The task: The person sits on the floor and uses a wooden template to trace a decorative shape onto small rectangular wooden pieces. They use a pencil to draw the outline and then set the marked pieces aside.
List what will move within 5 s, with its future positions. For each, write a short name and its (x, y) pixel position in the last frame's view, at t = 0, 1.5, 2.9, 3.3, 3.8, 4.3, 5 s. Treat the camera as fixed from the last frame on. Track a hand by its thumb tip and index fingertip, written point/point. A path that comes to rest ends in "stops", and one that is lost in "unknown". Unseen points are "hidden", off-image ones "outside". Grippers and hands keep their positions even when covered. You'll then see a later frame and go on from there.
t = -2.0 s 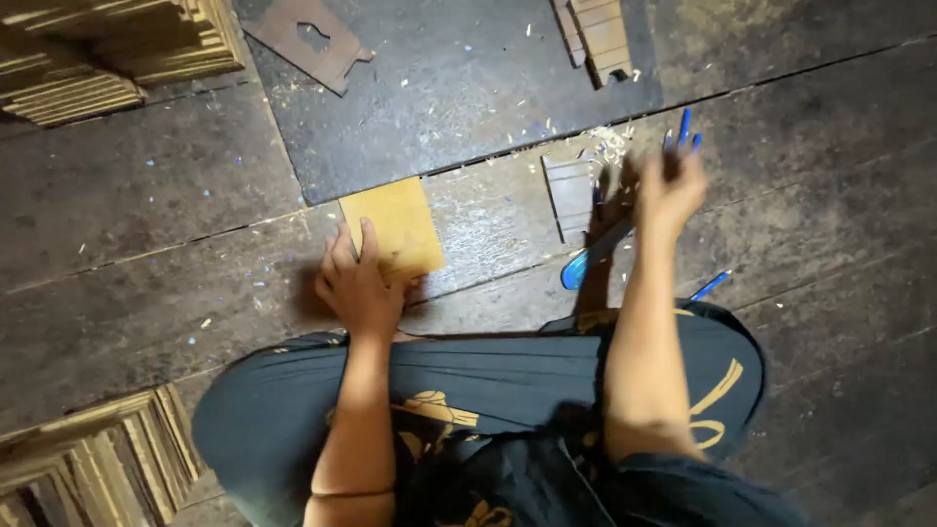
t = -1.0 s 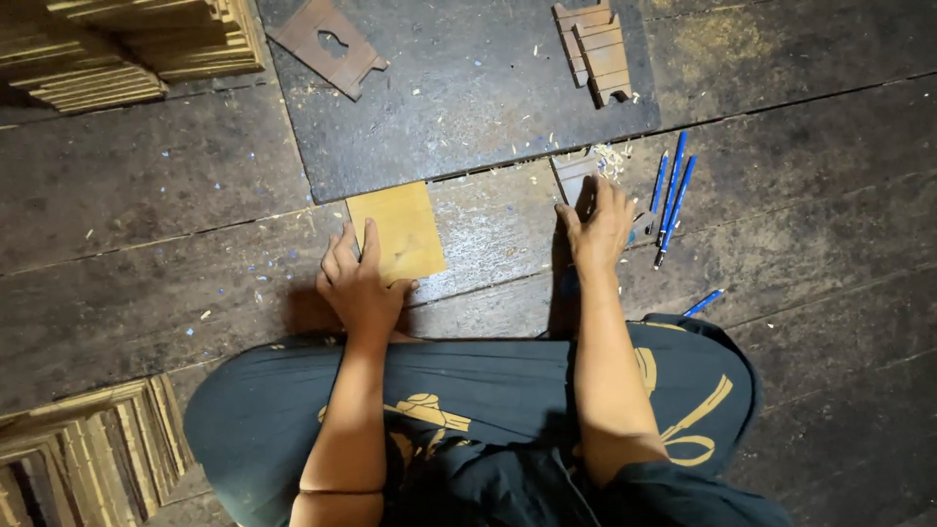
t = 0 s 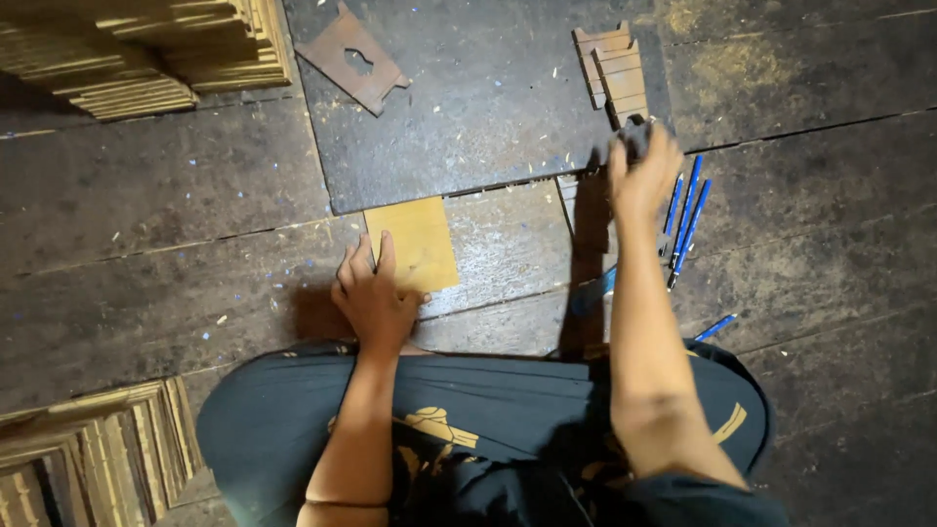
brown wooden template with a central cutout: (353, 60) (353, 60) (353, 60) (353, 60) (422, 174) (414, 262) (420, 252)
gray-brown lined wooden template with notched ends: (583, 208) (574, 78) stops
left hand: (423, 300)/(386, 237) (423, 301)/(386, 236) (394, 318)/(360, 251) (363, 267)/(335, 230) (350, 263)/(339, 239) (368, 289)/(365, 269) (388, 300)/(388, 270)
right hand: (615, 142)/(651, 124) (572, 99)/(611, 74) (499, 247)/(508, 227) (370, 124)/(398, 58) (413, 213)/(441, 183) (401, 297)/(433, 275) (432, 291)/(446, 260)

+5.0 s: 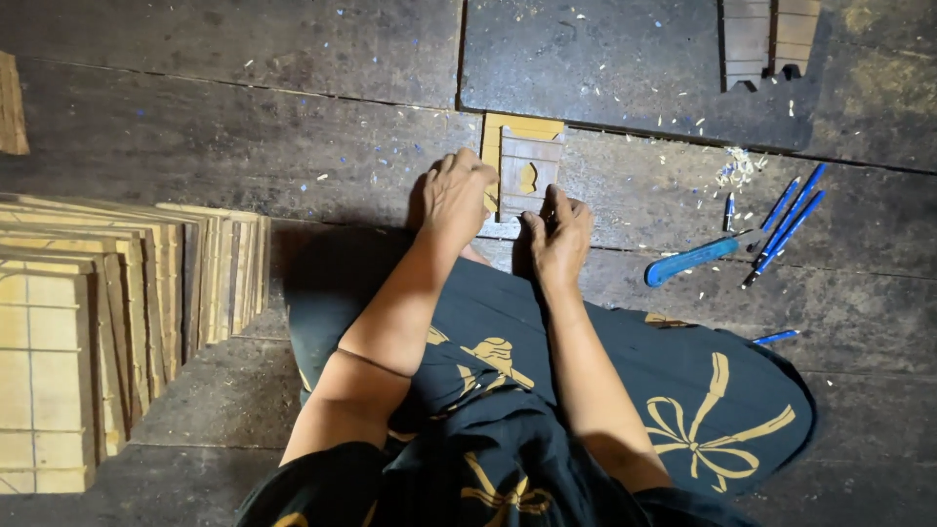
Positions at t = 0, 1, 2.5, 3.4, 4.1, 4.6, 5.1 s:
short blue pencil stub: (729, 211) (729, 211) (729, 211) (723, 209) (568, 233) (614, 248) (699, 240)
blue-handled utility knife: (698, 256) (698, 256) (698, 256) (698, 256) (698, 256) (732, 246) (746, 292)
left hand: (483, 212)/(491, 183) (444, 171)/(429, 136) (489, 221)/(512, 164) (520, 212)/(523, 157) (573, 236)/(582, 233) (611, 257)/(621, 238) (702, 250)/(704, 224)
right hand: (527, 216)/(553, 189) (537, 217)/(551, 197) (538, 213)/(556, 196) (719, 222)/(731, 225) (667, 231)/(697, 227) (722, 234)/(738, 222) (761, 265)/(761, 229)

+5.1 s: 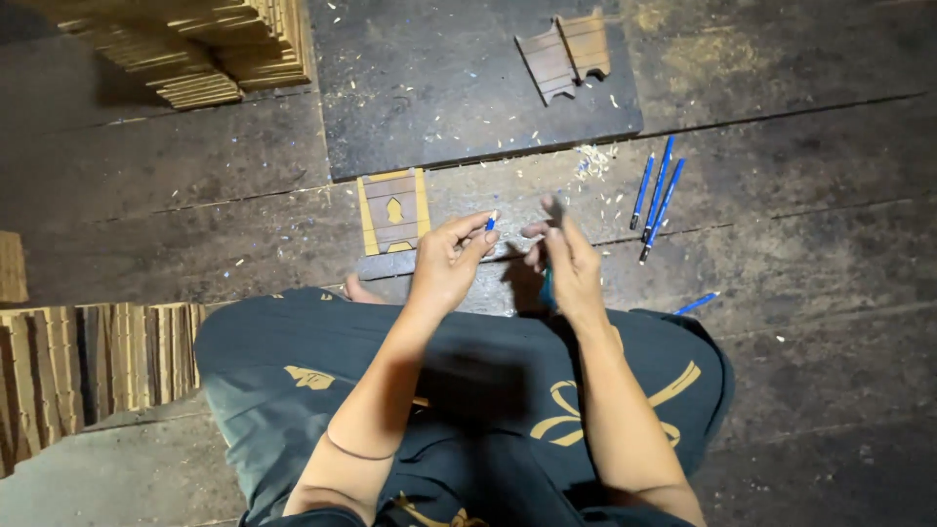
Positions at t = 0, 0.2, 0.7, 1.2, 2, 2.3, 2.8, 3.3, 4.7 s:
short blue pencil stub: (489, 224) (500, 234) (500, 249) (504, 247) (501, 248) (499, 248) (503, 246) (500, 251) (486, 252)
blue-handled utility knife: (552, 258) (542, 255) (535, 282) (548, 278) (536, 267) (530, 266) (551, 262) (550, 268) (516, 265)
left hand: (492, 231)/(491, 211) (497, 241)/(500, 223) (489, 257)/(501, 244) (499, 258)/(508, 243) (495, 256)/(502, 236) (491, 258)/(501, 237) (491, 259)/(500, 236) (489, 266)/(498, 240) (474, 264)/(486, 249)
right hand: (556, 231)/(546, 202) (536, 245)/(519, 214) (509, 260)/(502, 227) (515, 257)/(505, 228) (505, 259)/(501, 222) (502, 261)/(496, 231) (510, 259)/(510, 234) (508, 263)/(503, 236) (489, 263)/(483, 233)

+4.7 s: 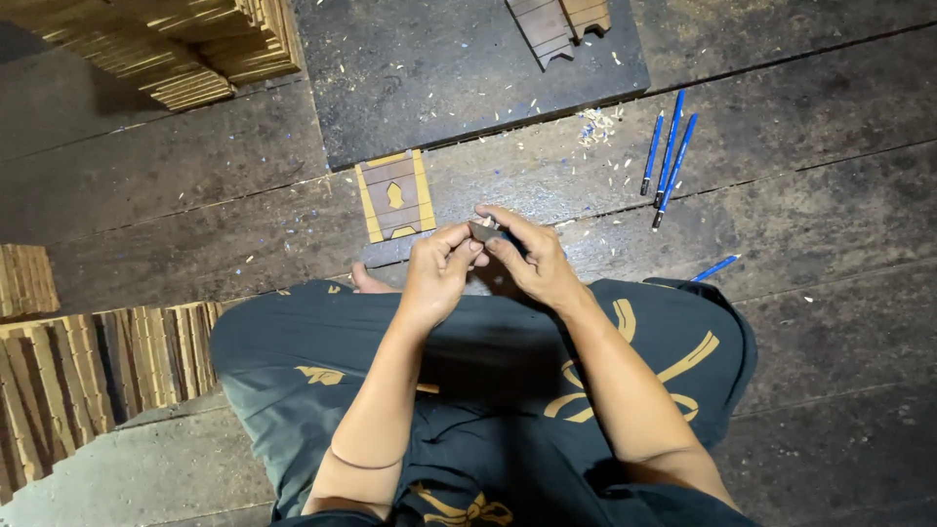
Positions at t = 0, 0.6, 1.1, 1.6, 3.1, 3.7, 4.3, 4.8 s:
short blue pencil stub: (483, 228) (473, 233) (481, 230) (487, 225) (429, 231) (468, 233) (443, 235) (467, 231)
blue-handled utility knife: (502, 240) (545, 209) (498, 239) (504, 238) (578, 183) (481, 244) (538, 195) (480, 239)
left hand: (474, 242)/(486, 225) (467, 244)/(478, 223) (472, 243)/(484, 228) (474, 237)/(492, 227) (438, 260)/(449, 242) (456, 246)/(467, 234) (435, 244)/(445, 225) (464, 246)/(470, 228)
right hand: (488, 240)/(479, 209) (530, 201)/(521, 177) (484, 237)/(473, 210) (489, 239)/(477, 209) (572, 175)/(566, 149) (466, 242)/(453, 215) (527, 189)/(512, 167) (464, 240)/(454, 213)

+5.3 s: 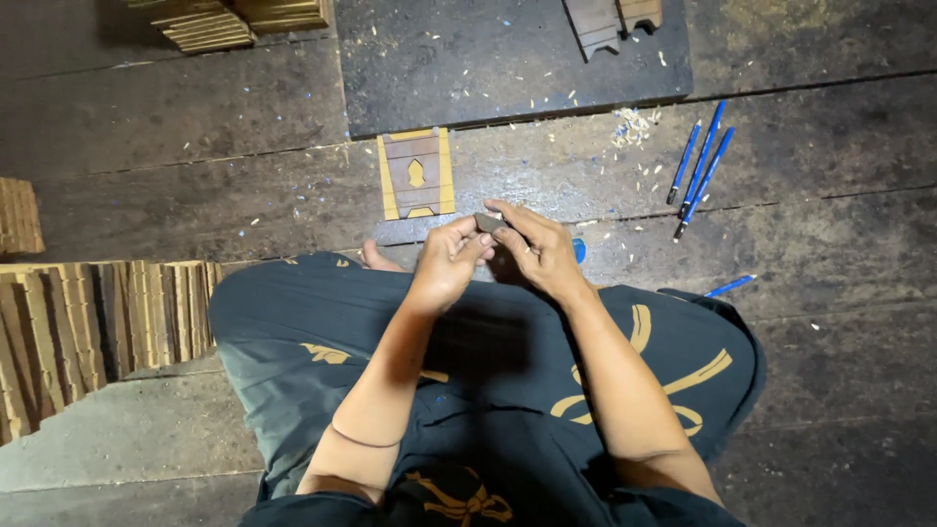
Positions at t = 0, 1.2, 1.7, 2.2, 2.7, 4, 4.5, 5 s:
short blue pencil stub: (490, 221) (460, 211) (450, 146) (449, 138) (450, 163) (398, 207) hidden hidden
blue-handled utility knife: (517, 233) (603, 216) stops
left hand: (490, 236)/(499, 222) (411, 209)/(411, 181) (414, 202)/(401, 153) (417, 202)/(404, 152) (416, 202)/(402, 153) (407, 151)/(407, 121) (400, 146)/(398, 31) (404, 147)/(387, 23)
right hand: (495, 230)/(489, 206) (460, 222)/(461, 208) (451, 153)/(449, 146) (453, 147)/(448, 146) (451, 168)/(454, 169) (405, 231)/(400, 197) (397, 182)/(401, 176) (401, 203)/(399, 194)

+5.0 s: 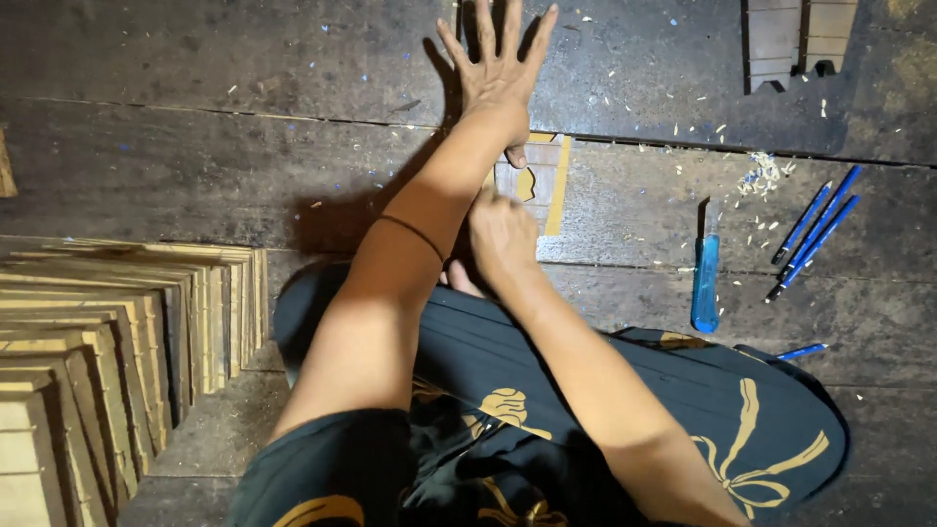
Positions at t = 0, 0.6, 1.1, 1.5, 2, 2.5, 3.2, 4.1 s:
short blue pencil stub: hidden (540, 239) (535, 189) (527, 176) (524, 185) (521, 186) (518, 197) (532, 194)
left hand: (522, 161)/(550, 6) (494, 156)/(511, 146) (511, 218)/(513, 166) (504, 213)/(511, 165) stops
right hand: (492, 216)/(491, 205) (545, 256)/(544, 233) (540, 207)/(537, 198) (530, 196)/(531, 182) (535, 195)/(526, 189) (532, 198)/(519, 193) (531, 208)/(521, 206) (543, 217)/(536, 201)

